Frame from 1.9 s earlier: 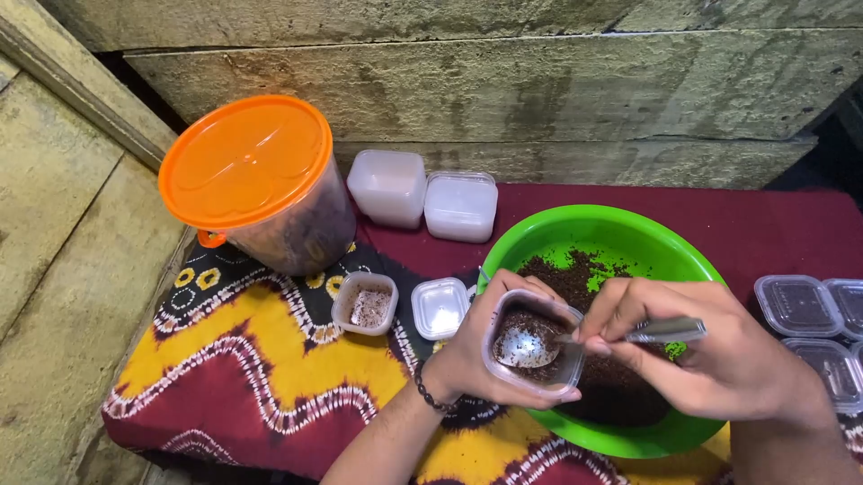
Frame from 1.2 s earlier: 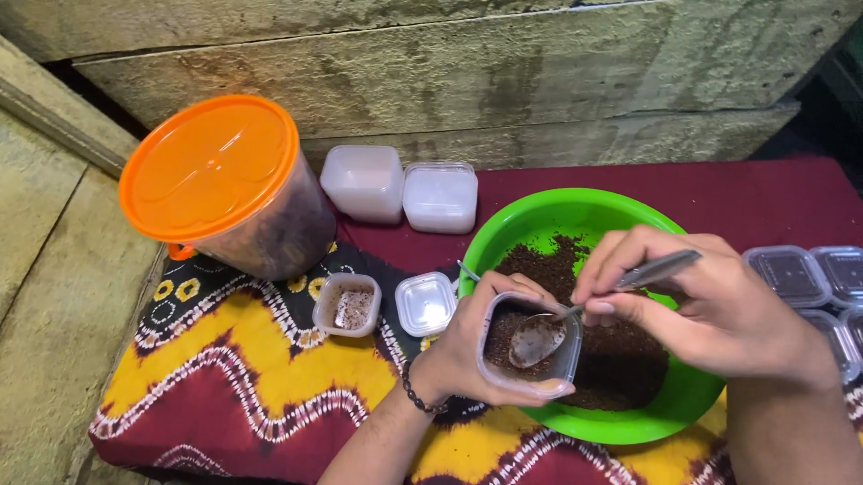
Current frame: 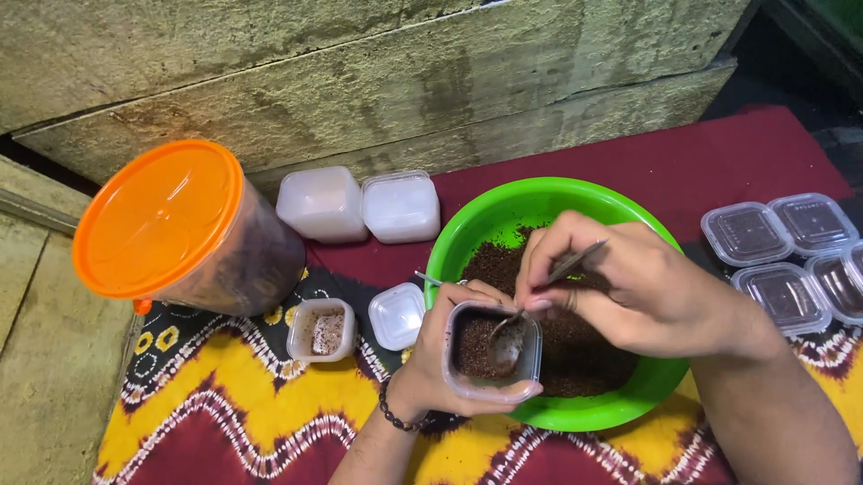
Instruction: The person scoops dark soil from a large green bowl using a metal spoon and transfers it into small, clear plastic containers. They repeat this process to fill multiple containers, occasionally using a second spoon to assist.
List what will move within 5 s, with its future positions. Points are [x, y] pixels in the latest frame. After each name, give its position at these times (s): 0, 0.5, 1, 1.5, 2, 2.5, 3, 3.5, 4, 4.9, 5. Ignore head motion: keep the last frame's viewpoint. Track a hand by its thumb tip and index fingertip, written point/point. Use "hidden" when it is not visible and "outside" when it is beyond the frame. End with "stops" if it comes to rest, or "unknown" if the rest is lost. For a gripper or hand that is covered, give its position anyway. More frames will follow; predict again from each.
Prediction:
small clear plastic container with soil: [492, 350] [493, 347] [458, 325] [438, 312] [437, 308] [435, 308] [447, 313] [441, 301] [437, 308] [458, 301] [459, 302]
metal spoon: [541, 295] [516, 304] [517, 297] [491, 315] [496, 326] [490, 332] [519, 302] [651, 209] [545, 282] [600, 340] [597, 337]
left hand: [534, 391]/[493, 306] [533, 391]/[495, 305] [511, 346]/[445, 281] [484, 329]/[417, 271] [488, 326]/[415, 270] [487, 330]/[420, 270] [497, 339]/[431, 271] [494, 311]/[429, 261] [489, 319]/[418, 276] [505, 316]/[447, 262] [507, 316]/[453, 263]
right hand: [545, 292]/[533, 287] [520, 295]/[511, 295] [508, 320]/[516, 303] [498, 334]/[499, 327] [493, 344]/[494, 342] [490, 348]/[499, 344] [527, 315]/[527, 308] [672, 200]/[681, 189] [557, 256]/[546, 267] [598, 343]/[598, 331] [600, 335]/[596, 331]

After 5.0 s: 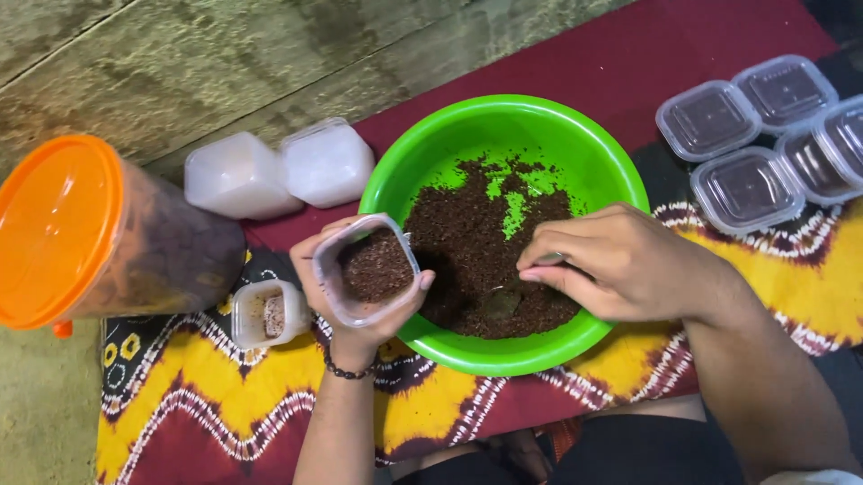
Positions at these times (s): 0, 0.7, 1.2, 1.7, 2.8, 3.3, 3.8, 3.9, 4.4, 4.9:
small clear plastic container with soil: [368, 269] [370, 266] [371, 265] [370, 264] [374, 264] [373, 262] [372, 262] [374, 261] [377, 257] [383, 254]
metal spoon: [526, 279] [577, 191] [564, 231] [567, 176] [518, 265] [534, 228] [538, 238] [555, 218] [573, 168] [547, 224]
right hand: [528, 276]/[525, 273] [577, 187]/[582, 179] [562, 218]/[565, 216] [567, 166]/[574, 166] [547, 254]/[520, 278] [538, 224]/[542, 216] [543, 230]/[542, 225] [556, 210]/[557, 202] [582, 155]/[583, 160] [543, 210]/[542, 213]

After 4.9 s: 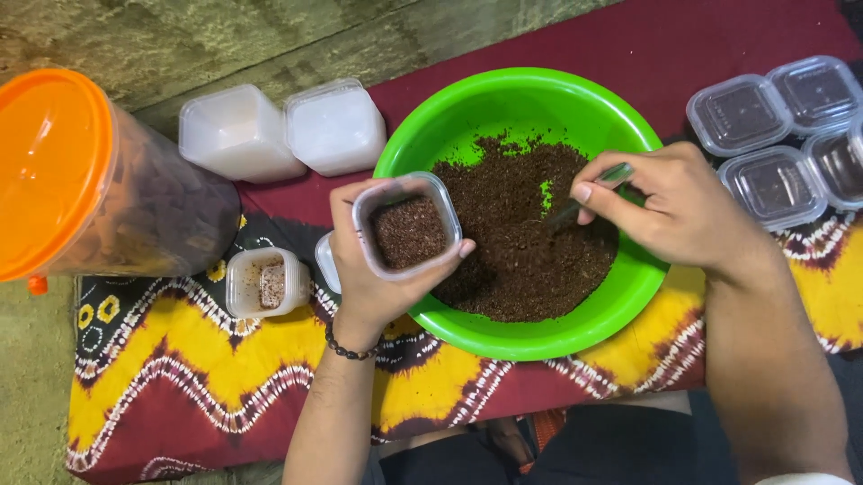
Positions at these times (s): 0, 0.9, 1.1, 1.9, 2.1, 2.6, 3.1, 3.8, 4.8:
small clear plastic container with soil: [407, 226] [437, 236] [442, 238] [470, 260] [474, 270] [474, 269] [474, 272] [477, 274] [465, 258]
metal spoon: [576, 207] [612, 175] [615, 175] [570, 220] [576, 230] [565, 238] [570, 241] [564, 235] [561, 258]
left hand: [468, 248]/[390, 185] [487, 281]/[426, 197] [490, 286]/[432, 198] [512, 307]/[465, 211] [517, 320]/[471, 220] [518, 319]/[472, 220] [517, 323]/[473, 223] [520, 324]/[476, 227] [521, 288]/[451, 215]
right hand: [574, 193]/[571, 197] [640, 135]/[632, 149] [649, 131]/[646, 139] [606, 198]/[596, 198] [611, 219]/[604, 214] [590, 245]/[585, 237] [607, 259]/[602, 244] [592, 222]/[585, 224] [601, 276]/[590, 256]

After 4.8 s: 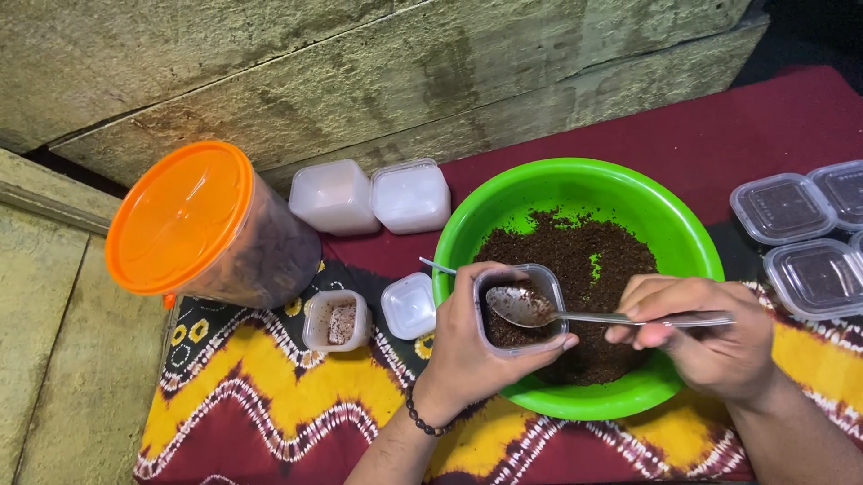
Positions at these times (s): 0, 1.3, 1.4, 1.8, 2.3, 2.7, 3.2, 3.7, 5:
small clear plastic container with soil: [520, 310] [537, 347] [539, 348] [540, 351] [540, 349] [536, 348] [528, 325] [522, 321] [520, 313]
metal spoon: [607, 318] [619, 312] [622, 313] [612, 316] [626, 316] [613, 311] [609, 306] [602, 327] [597, 351]
left hand: [569, 341]/[511, 272] [564, 395]/[543, 305] [562, 398]/[544, 305] [561, 399]/[545, 311] [561, 396]/[546, 308] [562, 396]/[544, 304] [570, 376]/[524, 285] [568, 366]/[518, 280] [563, 345]/[509, 272]
right hand: [643, 337]/[634, 318] [656, 312]/[632, 295] [657, 308]/[635, 306] [635, 315]/[620, 313] [656, 316]/[635, 314] [633, 303]/[625, 301] [639, 297]/[633, 298] [649, 345]/[625, 327] [622, 381]/[618, 364]

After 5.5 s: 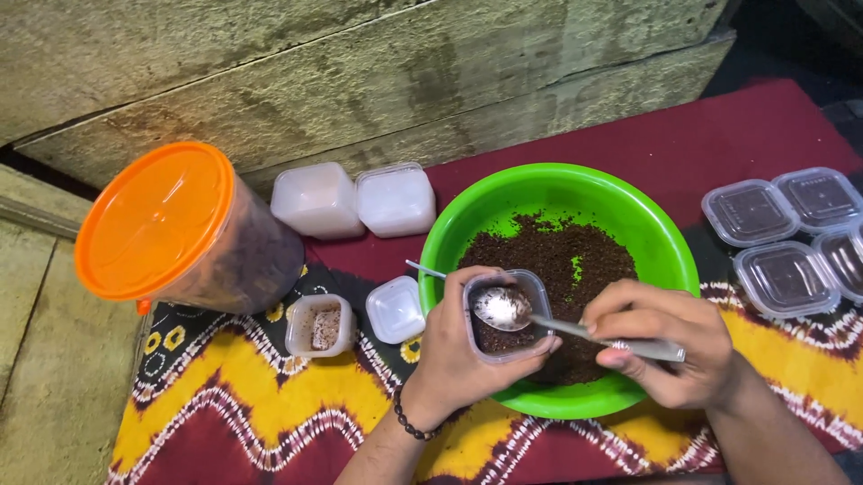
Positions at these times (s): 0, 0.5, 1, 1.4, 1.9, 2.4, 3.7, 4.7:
small clear plastic container with soil: [508, 315] [508, 318] [515, 328] [526, 343] [527, 354] [528, 359] [515, 336] [508, 322]
metal spoon: [576, 330] [579, 310] [579, 312] [607, 301] [598, 312] [590, 313] [584, 318] [582, 323]
left hand: [552, 348]/[496, 275] [553, 352]/[497, 275] [552, 368]/[506, 284] [553, 390]/[529, 302] [544, 399]/[535, 313] [542, 407]/[539, 318] [549, 391]/[519, 293] [552, 361]/[504, 281]
right hand: [600, 360]/[598, 337] [616, 324]/[605, 317] [616, 313]/[607, 305] [648, 298]/[649, 278] [625, 308]/[627, 295] [617, 305]/[622, 295] [624, 320]/[622, 310] [621, 331]/[621, 322]

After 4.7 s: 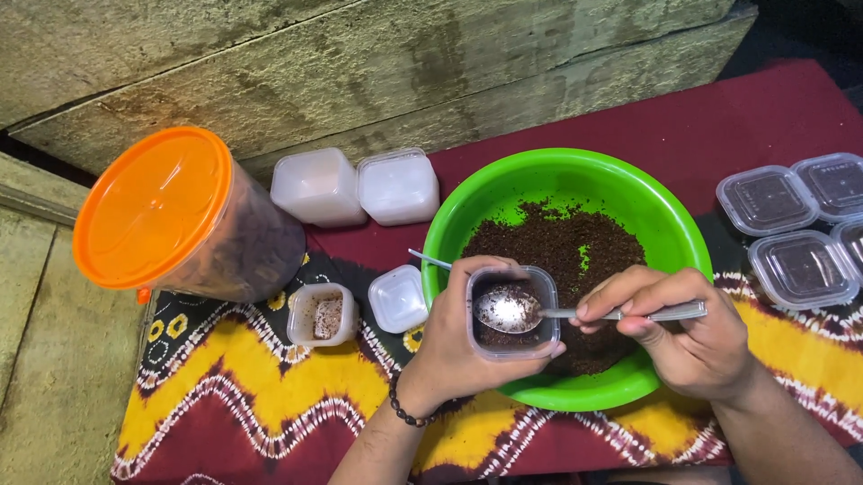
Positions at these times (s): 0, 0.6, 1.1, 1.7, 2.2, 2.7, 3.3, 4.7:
small clear plastic container with soil: [512, 313] [520, 320] [511, 303] [516, 306] [512, 304] [511, 302] [489, 289] [402, 387]
metal spoon: [589, 314] [590, 316] [604, 360] [562, 360] [581, 346] [595, 340] [648, 201] [644, 226]
left hand: [557, 353]/[509, 270] [560, 361]/[513, 273] [550, 332]/[491, 261] [559, 323]/[494, 268] [555, 329]/[491, 264] [548, 331]/[492, 263] [542, 319]/[479, 251] [457, 408]/[372, 359]
right hand: [630, 323]/[630, 314] [633, 321]/[634, 315] [625, 403]/[636, 390] [566, 384]/[588, 375] [592, 363]/[618, 353] [641, 373]/[611, 369] [668, 199]/[664, 190] [660, 217]/[656, 214]

